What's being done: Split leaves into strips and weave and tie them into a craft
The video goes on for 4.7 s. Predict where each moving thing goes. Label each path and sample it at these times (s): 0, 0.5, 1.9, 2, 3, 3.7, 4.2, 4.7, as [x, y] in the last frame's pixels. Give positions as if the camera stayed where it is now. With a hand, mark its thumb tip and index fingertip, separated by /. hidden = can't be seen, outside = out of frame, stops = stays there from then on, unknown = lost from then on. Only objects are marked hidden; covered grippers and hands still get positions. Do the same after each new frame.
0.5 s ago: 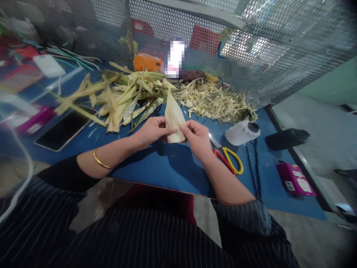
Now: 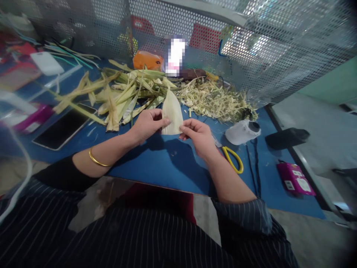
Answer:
pale corn husk leaf: [172, 116] [168, 117] [170, 122] [170, 121] [168, 120] [168, 121] [172, 127] [168, 130]
left hand: [173, 122]/[171, 122] [175, 128]/[173, 127] [175, 141]/[177, 136] [175, 141]/[177, 136] [175, 141]/[176, 138] [175, 135]/[175, 133] [175, 143]/[177, 141] [177, 129]/[174, 130]
right hand: [179, 127]/[181, 129] [176, 128]/[176, 131] [173, 137]/[173, 141] [173, 137]/[173, 142] [172, 138]/[172, 142] [176, 137]/[177, 140] [175, 130]/[179, 137] [172, 139]/[176, 144]

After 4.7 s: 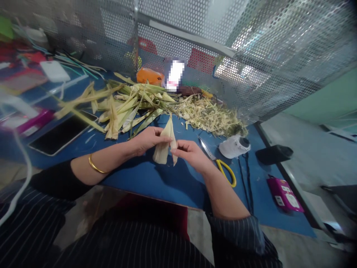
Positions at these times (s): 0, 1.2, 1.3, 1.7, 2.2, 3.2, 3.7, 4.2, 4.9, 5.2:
pale corn husk leaf: [166, 141] [164, 154] [164, 152] [166, 146] [170, 155] [170, 133] [169, 131] [170, 133] [169, 133] [170, 137]
thin corn husk strip: hidden [249, 136] [256, 134] [191, 150] [179, 131] hidden hidden hidden hidden hidden
left hand: [174, 141]/[172, 141] [171, 156]/[168, 158] [171, 153]/[168, 155] [175, 141]/[174, 141] [179, 152]/[176, 153] [176, 145]/[175, 142] [175, 147]/[174, 144] [174, 150]/[172, 147] [174, 151]/[173, 144] [174, 152]/[175, 148]
right hand: [170, 150]/[173, 155] [258, 122]/[250, 118] [262, 122]/[253, 118] [188, 141]/[193, 147] [188, 135]/[188, 136] [174, 144]/[176, 147] [171, 145]/[174, 148] [170, 147]/[174, 152] [172, 143]/[174, 150] [171, 146]/[174, 152]

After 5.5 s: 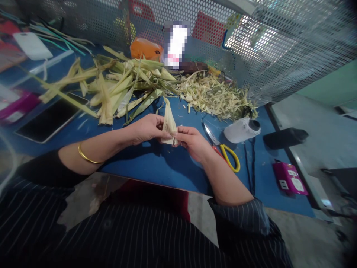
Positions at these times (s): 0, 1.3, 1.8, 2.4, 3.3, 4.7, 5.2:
pale corn husk leaf: [169, 124] [171, 126] [169, 126] [164, 137] [166, 127] [175, 124] [174, 125]
thin corn husk strip: hidden hidden hidden [236, 126] [181, 119] [187, 115] [187, 115]
left hand: [173, 139]/[175, 133] [172, 142]/[176, 137] [176, 124]/[172, 128] [174, 139]/[167, 138] [176, 119]/[166, 122] [174, 134]/[168, 130] [175, 133]/[168, 131]
right hand: [171, 134]/[170, 137] [174, 127]/[178, 136] [176, 132]/[178, 138] [246, 104]/[227, 106] [178, 126]/[181, 130] [173, 130]/[169, 131] [174, 131]/[171, 132]

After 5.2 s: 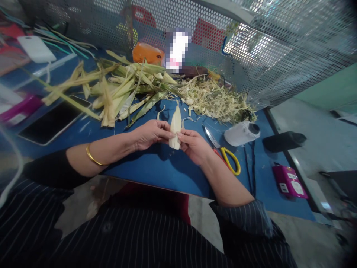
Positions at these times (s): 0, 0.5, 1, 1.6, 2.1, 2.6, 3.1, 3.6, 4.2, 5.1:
pale corn husk leaf: [176, 128] [177, 130] [174, 127] [176, 125] [171, 115] [173, 124] [171, 123] [171, 123] [163, 130] [152, 152]
left hand: [176, 136]/[170, 133] [176, 133]/[173, 131] [177, 132]/[177, 131] [173, 133]/[173, 133] [173, 124]/[169, 124] [179, 130]/[176, 129] [178, 123]/[177, 126] [177, 121]/[176, 122] [164, 106]/[162, 110] [175, 119]/[171, 127]
right hand: [176, 134]/[172, 135] [179, 131]/[175, 130] [185, 124]/[180, 133] [287, 107]/[276, 111] unknown

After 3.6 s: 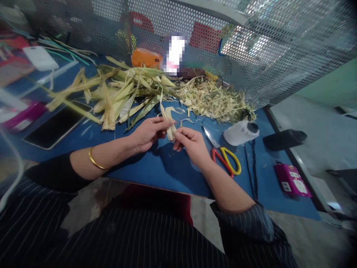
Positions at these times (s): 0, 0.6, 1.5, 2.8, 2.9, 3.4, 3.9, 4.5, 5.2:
pale corn husk leaf: [169, 125] [162, 132] [151, 153] [150, 140] [151, 140] [155, 140] [152, 134] stops
thin corn husk strip: [175, 132] [175, 132] [176, 128] [173, 120] [179, 118] [163, 136] [160, 135] [156, 137] [158, 138]
left hand: [175, 123]/[174, 123] [162, 109]/[160, 113] [173, 121]/[169, 128] [152, 111]/[153, 112] [153, 115]/[154, 115] [155, 113]/[154, 113] [151, 93]/[154, 103] [149, 101]/[144, 106] [152, 98]/[149, 106]
right hand: [173, 131]/[172, 139] [166, 143]/[167, 149] [174, 132]/[170, 129] [177, 127]/[176, 129] [181, 125]/[179, 128] [167, 139]/[165, 141] [165, 141]/[162, 143] [162, 147]/[159, 150] [163, 146]/[163, 153]

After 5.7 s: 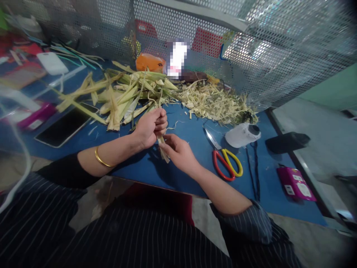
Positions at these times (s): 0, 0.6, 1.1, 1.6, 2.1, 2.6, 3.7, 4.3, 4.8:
pale corn husk leaf: [161, 141] [162, 140] [160, 136] [157, 132] [166, 123] [160, 137] [151, 139] [154, 151] [155, 145]
thin corn husk strip: [173, 127] [173, 127] [173, 127] [173, 127] [173, 127] [173, 127] [173, 127] [174, 124] [160, 139]
left hand: [164, 109]/[161, 115] [160, 106]/[154, 117] [155, 105]/[150, 112] [145, 97]/[143, 102] [159, 102]/[167, 112] [157, 109]/[153, 114] [154, 110]/[144, 109] [162, 122]/[162, 122] [155, 107]/[158, 109]
right hand: [162, 143]/[162, 142] [162, 142]/[162, 153] [163, 143]/[167, 154] [165, 141]/[169, 155] [171, 136]/[173, 149] [163, 144]/[165, 152] [162, 153]/[166, 149] [179, 135]/[178, 137] [164, 146]/[163, 151]

